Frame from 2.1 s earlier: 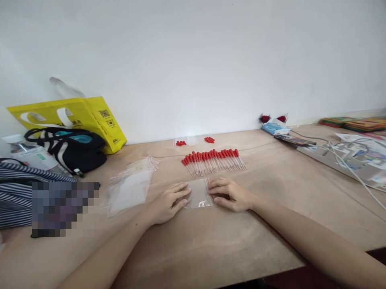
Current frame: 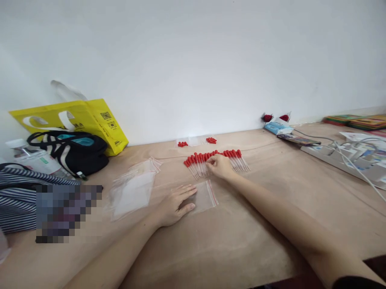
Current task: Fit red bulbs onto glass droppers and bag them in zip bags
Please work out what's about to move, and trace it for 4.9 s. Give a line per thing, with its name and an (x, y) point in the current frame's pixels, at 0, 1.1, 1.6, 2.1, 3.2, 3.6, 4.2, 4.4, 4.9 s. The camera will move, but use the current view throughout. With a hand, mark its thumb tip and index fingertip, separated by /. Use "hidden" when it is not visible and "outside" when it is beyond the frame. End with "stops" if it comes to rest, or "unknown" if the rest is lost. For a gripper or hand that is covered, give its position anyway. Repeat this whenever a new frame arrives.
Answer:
glass dropper with red bulb: hidden (221, 175) (207, 192) (203, 196) stops
glass dropper with red bulb: hidden hidden hidden hidden (227, 175) (210, 188) (202, 194) stops
left hand: (194, 206)/(199, 191) (194, 205)/(199, 188) (197, 201)/(198, 189) (185, 195)/(192, 189) (189, 205)/(195, 192) (191, 205)/(194, 186) (191, 205)/(188, 201) (190, 206)/(185, 203) (190, 207)/(187, 200)
right hand: (208, 164)/(207, 165) (231, 163)/(232, 166) (214, 193)/(215, 190) (222, 163)/(219, 164) (235, 164)/(239, 166) (216, 187)/(220, 185) (223, 163)/(222, 165) (215, 160)/(217, 159) (217, 158)/(218, 153)

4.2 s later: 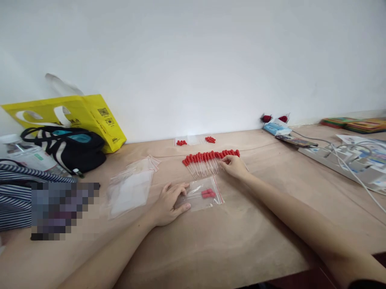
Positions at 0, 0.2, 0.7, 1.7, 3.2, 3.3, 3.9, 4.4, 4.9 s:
glass dropper with red bulb: hidden hidden (221, 161) (207, 186) (199, 192) stops
glass dropper with red bulb: hidden hidden hidden hidden hidden (214, 161) (228, 172) (212, 180) (202, 186)
left hand: (188, 205)/(186, 200) (188, 205)/(183, 202) (188, 206)/(185, 200) (187, 207)/(191, 187) (187, 209)/(192, 192) (187, 209)/(192, 192) (188, 208)/(193, 192) (188, 207)/(192, 189) (188, 207)/(193, 189)
right hand: (221, 163)/(220, 164) (213, 159)/(216, 158) (216, 158)/(216, 153) (215, 183)/(219, 180) (215, 163)/(213, 156) (214, 163)/(213, 155) (227, 170)/(236, 162) (220, 173)/(225, 171) (211, 181)/(213, 180)

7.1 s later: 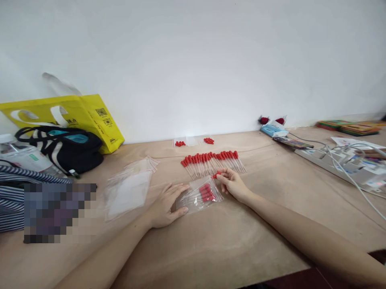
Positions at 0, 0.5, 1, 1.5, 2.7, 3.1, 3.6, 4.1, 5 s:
clear zip bag: (200, 195) (201, 194) (201, 196) (181, 192) (172, 168) stops
glass dropper with red bulb: (210, 180) (201, 186) (197, 189) hidden hidden hidden hidden hidden hidden
glass dropper with red bulb: hidden hidden hidden hidden hidden hidden hidden (211, 162) (222, 180)
left hand: (186, 209)/(191, 189) (186, 208)/(190, 189) (185, 211)/(192, 193) (188, 201)/(187, 187) unknown
right hand: (216, 175)/(218, 174) (206, 181)/(207, 181) (208, 184)/(206, 180) (202, 202)/(197, 193) (209, 196)/(207, 192) (214, 184)/(212, 183) (214, 169)/(212, 167) (211, 163)/(211, 155) (222, 174)/(229, 169)

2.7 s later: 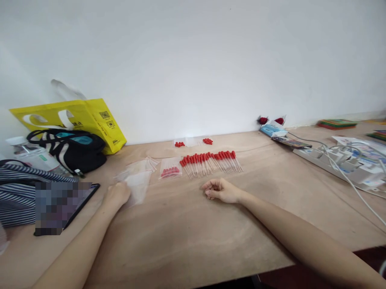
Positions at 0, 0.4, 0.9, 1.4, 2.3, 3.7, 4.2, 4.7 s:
clear zip bag: hidden (189, 198) (193, 200) (193, 200) (194, 200) (198, 199) stops
glass dropper with red bulb: hidden hidden hidden (209, 162) (217, 179) (196, 199) stops
right hand: (205, 195)/(203, 191) (211, 184)/(209, 183) (211, 169)/(210, 167) (209, 163)/(209, 155) (217, 174)/(226, 169) (222, 167)/(222, 167) (221, 160)/(223, 163) (221, 175)/(228, 163)

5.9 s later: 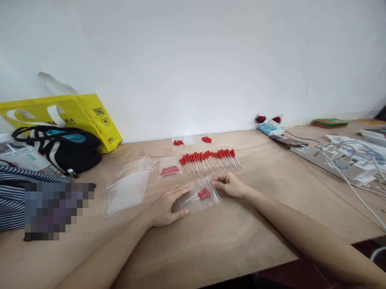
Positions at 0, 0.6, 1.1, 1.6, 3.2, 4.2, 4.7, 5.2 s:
glass dropper with red bulb: hidden hidden (225, 171) (210, 180) (196, 194) stops
glass dropper with red bulb: hidden hidden hidden hidden (227, 171) (202, 186) (195, 191) (195, 191)
right hand: (212, 182)/(212, 186) (223, 160)/(223, 158) (222, 171)/(230, 156) (215, 175)/(218, 173) (225, 167)/(232, 152) (207, 183)/(210, 180) (207, 183)/(206, 181) (233, 158)/(237, 153)

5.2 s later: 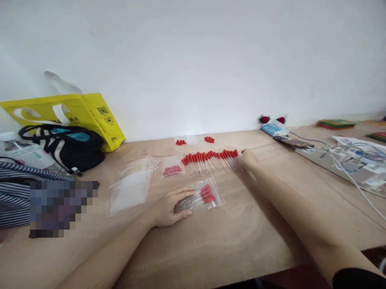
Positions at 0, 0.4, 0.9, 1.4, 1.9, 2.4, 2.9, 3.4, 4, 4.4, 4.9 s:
glass dropper with red bulb: (202, 202) (202, 202) (202, 202) (202, 202) (202, 202) (202, 202) (202, 202) (202, 202) (202, 202) (202, 198) (193, 197)
glass dropper with red bulb: (200, 198) (200, 198) (200, 198) (200, 198) (200, 198) (200, 198) (200, 198) (200, 198) (200, 198) (202, 194) (194, 193)
glass dropper with red bulb: hidden (234, 162) (220, 177) (208, 183) (201, 188) (198, 189) (198, 189) (198, 189) (198, 189) (202, 184) (198, 184)
left hand: (191, 213)/(197, 194) (191, 213)/(197, 195) (190, 213)/(194, 190) (190, 211)/(196, 189) (191, 211)/(195, 188) (190, 211)/(194, 188) (191, 211)/(195, 189) (191, 210)/(195, 189) (191, 212)/(199, 193) (186, 198)/(189, 183) (191, 188)/(188, 182)
right hand: (237, 158)/(241, 154) (233, 159)/(238, 149) (226, 168)/(228, 167) (215, 180)/(214, 178) (209, 188)/(210, 184) (208, 186)/(206, 191) (207, 183)/(208, 186) (209, 195)/(213, 192) (210, 172)/(212, 187) (211, 180)/(212, 182) (210, 186)/(210, 185)

